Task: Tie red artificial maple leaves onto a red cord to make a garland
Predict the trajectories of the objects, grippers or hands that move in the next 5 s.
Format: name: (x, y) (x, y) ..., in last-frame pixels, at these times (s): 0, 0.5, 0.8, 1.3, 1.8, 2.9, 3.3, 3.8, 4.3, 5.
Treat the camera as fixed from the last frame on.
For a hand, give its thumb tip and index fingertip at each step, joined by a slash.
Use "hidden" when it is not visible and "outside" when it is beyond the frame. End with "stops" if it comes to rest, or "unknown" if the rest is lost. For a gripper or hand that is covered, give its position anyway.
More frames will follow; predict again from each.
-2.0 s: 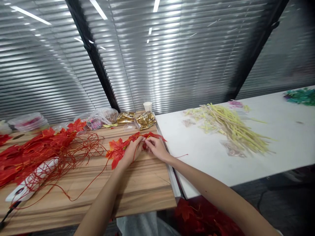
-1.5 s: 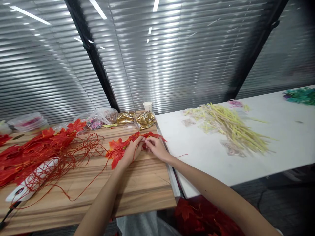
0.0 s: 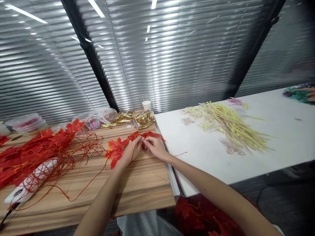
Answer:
left hand: (143, 141)/(144, 144) (143, 141)/(144, 145) (143, 141)/(144, 145) (143, 141)/(144, 145) (144, 138)/(145, 142) (145, 139)/(144, 140) (146, 141)/(144, 140) (150, 147)/(146, 140) (144, 139)/(145, 142) (145, 140)/(144, 140)

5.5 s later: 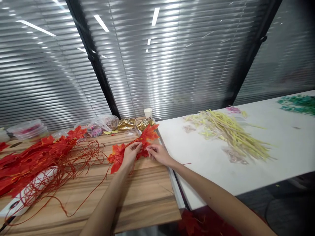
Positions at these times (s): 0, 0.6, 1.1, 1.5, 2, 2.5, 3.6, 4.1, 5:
red artificial maple leaf: (149, 134) (150, 132) (151, 128) (152, 127) (154, 131) stops
right hand: (146, 149)/(145, 153) (148, 147)/(145, 148) stops

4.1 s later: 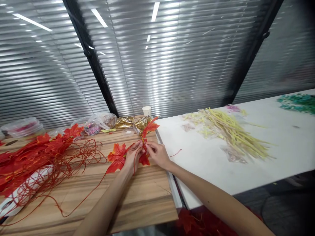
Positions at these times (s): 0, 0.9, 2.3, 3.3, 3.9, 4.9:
red artificial maple leaf: (151, 127) (152, 128) (155, 131) (156, 133) (157, 135) (159, 140)
right hand: (147, 147)/(144, 145) (147, 147)/(143, 146) (147, 149)/(143, 150) (147, 149)/(143, 150) stops

